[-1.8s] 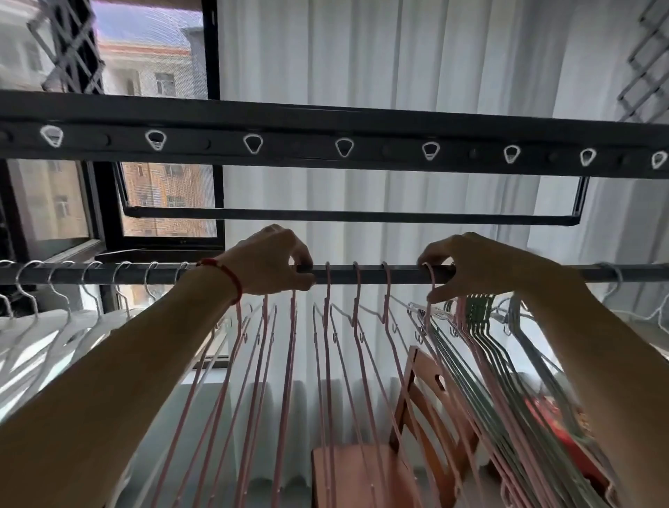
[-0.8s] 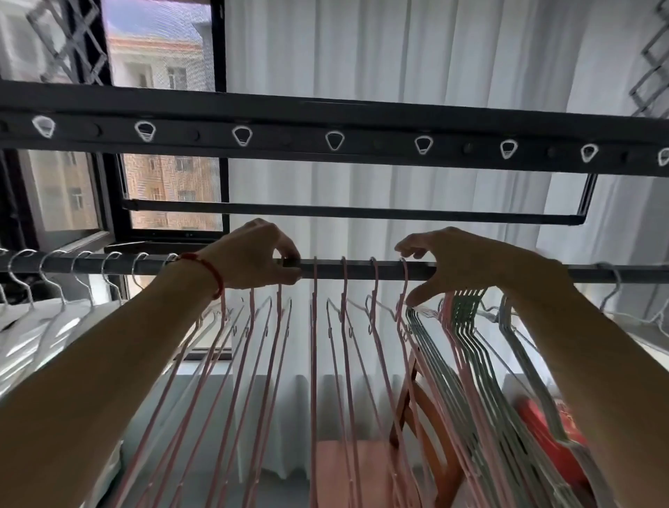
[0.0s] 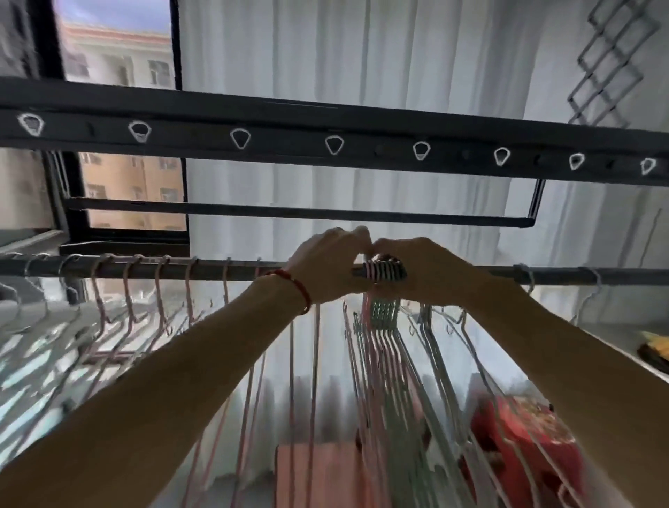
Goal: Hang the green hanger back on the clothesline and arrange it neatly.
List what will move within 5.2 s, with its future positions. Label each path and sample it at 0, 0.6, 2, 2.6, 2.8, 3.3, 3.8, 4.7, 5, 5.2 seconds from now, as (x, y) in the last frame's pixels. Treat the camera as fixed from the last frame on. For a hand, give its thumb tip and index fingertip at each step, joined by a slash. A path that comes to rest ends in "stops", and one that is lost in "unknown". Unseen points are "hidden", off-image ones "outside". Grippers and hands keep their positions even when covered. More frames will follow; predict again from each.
pink hanger: (361, 390) (375, 369) (365, 363) (385, 373) stops
pink hanger: (370, 390) (386, 367) (386, 364) (398, 368) (405, 369) (423, 370) (428, 373) stops
bunch of green hangers: (397, 388) (410, 361) (413, 358) (431, 364) (439, 364) (458, 365) (456, 365) (495, 365) stops
bunch of gray hangers: (441, 388) (441, 388) (441, 388) (441, 388) (441, 388) (441, 388) (468, 369) (502, 370) stops
left hand: (379, 281)/(369, 251) (368, 285)/(367, 244) (366, 284)/(367, 240) (394, 284)/(396, 247) (400, 284)/(400, 247) (413, 283)/(412, 247) (428, 278)/(422, 244) (460, 278)/(452, 244) (457, 280)/(450, 248) (451, 282)/(446, 250)
right hand: (366, 290)/(368, 257) (371, 284)/(371, 252) (380, 291)/(381, 260) (396, 293)/(394, 262) (403, 292)/(400, 261) (419, 291)/(415, 262) (422, 292)/(418, 261) (457, 292)/(449, 262) stops

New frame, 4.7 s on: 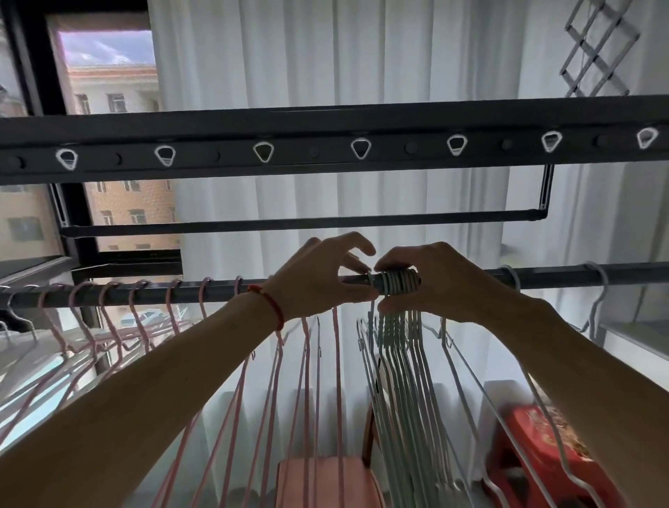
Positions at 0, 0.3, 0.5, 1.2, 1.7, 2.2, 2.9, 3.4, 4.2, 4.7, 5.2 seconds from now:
bunch of green hangers: (400, 393) (407, 394) (407, 394) (399, 396) (416, 397) (418, 396) (452, 396) (465, 398) (484, 396) stops
green hanger: (373, 393) (372, 394) (365, 395) (360, 403) stops
green hanger: hidden hidden hidden hidden hidden hidden (406, 398) (429, 400) (413, 402) stops
green hanger: hidden hidden hidden hidden hidden hidden hidden hidden (440, 400) (453, 404) (442, 399)
bunch of gray hangers: (426, 396) (432, 398) (431, 397) (427, 399) (445, 402) (446, 400) (482, 400) (498, 403) (522, 401) (529, 404) (523, 397)
left hand: (379, 290)/(375, 251) (376, 292)/(374, 255) (370, 295)/(369, 258) (385, 290)/(378, 252) (397, 289)/(388, 251) (396, 292)/(386, 254) (407, 294)/(406, 257) (427, 293)/(425, 254) (444, 293)/(437, 254) (456, 294)/(449, 249) (475, 294)/(461, 253)
right hand: (375, 306)/(374, 272) (380, 307)/(378, 269) (382, 308)/(381, 271) (379, 310)/(376, 264) (389, 312)/(395, 258) (394, 312)/(392, 260) (427, 307)/(419, 263) (439, 307)/(430, 262) (454, 305)/(444, 263) (462, 303)/(453, 264) (461, 302)/(454, 259)

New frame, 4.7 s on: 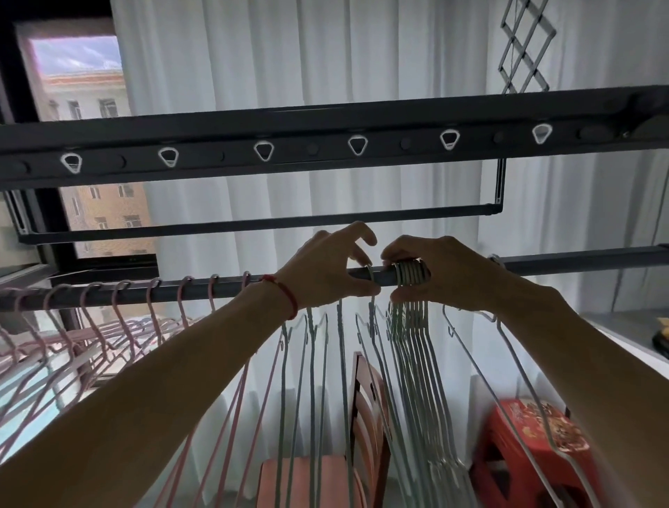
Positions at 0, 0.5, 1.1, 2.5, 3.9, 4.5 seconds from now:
bunch of green hangers: (413, 390) (409, 387) (431, 384) hidden hidden hidden
bunch of gray hangers: (433, 393) (431, 389) (449, 386) (473, 373) (521, 372) (536, 380)
gray hanger: hidden hidden hidden hidden (484, 374) (460, 391)
left hand: (381, 288)/(377, 244) (399, 288)/(389, 248) (405, 285)/(398, 243) (433, 291)/(424, 238) (479, 282)/(467, 227) (446, 287)/(446, 261)
right hand: (390, 297)/(385, 259) (388, 296)/(386, 254) (414, 299)/(408, 260) (443, 295)/(435, 257) (491, 294)/(477, 255) (509, 295)/(489, 252)

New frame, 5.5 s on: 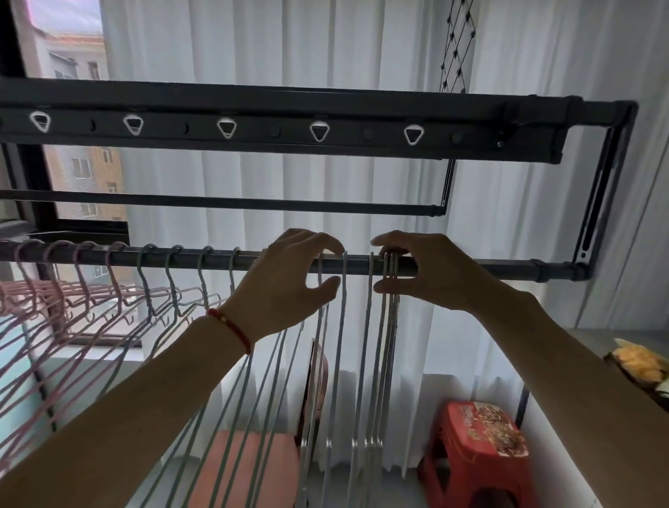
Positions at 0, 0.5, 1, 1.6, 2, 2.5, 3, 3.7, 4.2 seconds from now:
bunch of gray hangers: (383, 375) (403, 374) (417, 373) (420, 370) (421, 368) (436, 370) (441, 372) stops
left hand: (337, 278)/(340, 252) (354, 273)/(357, 248) (395, 278)/(393, 237) (395, 276)/(398, 229) (400, 279)/(402, 230) (415, 280)/(415, 232) (418, 281)/(418, 232) (410, 281)/(404, 234) (405, 280)/(398, 235)
right hand: (374, 289)/(373, 243) (396, 290)/(391, 248) (412, 289)/(406, 252) (415, 291)/(410, 250) (418, 290)/(411, 247) (432, 288)/(423, 252) (441, 290)/(431, 248) (447, 290)/(437, 251) (439, 290)/(429, 249)

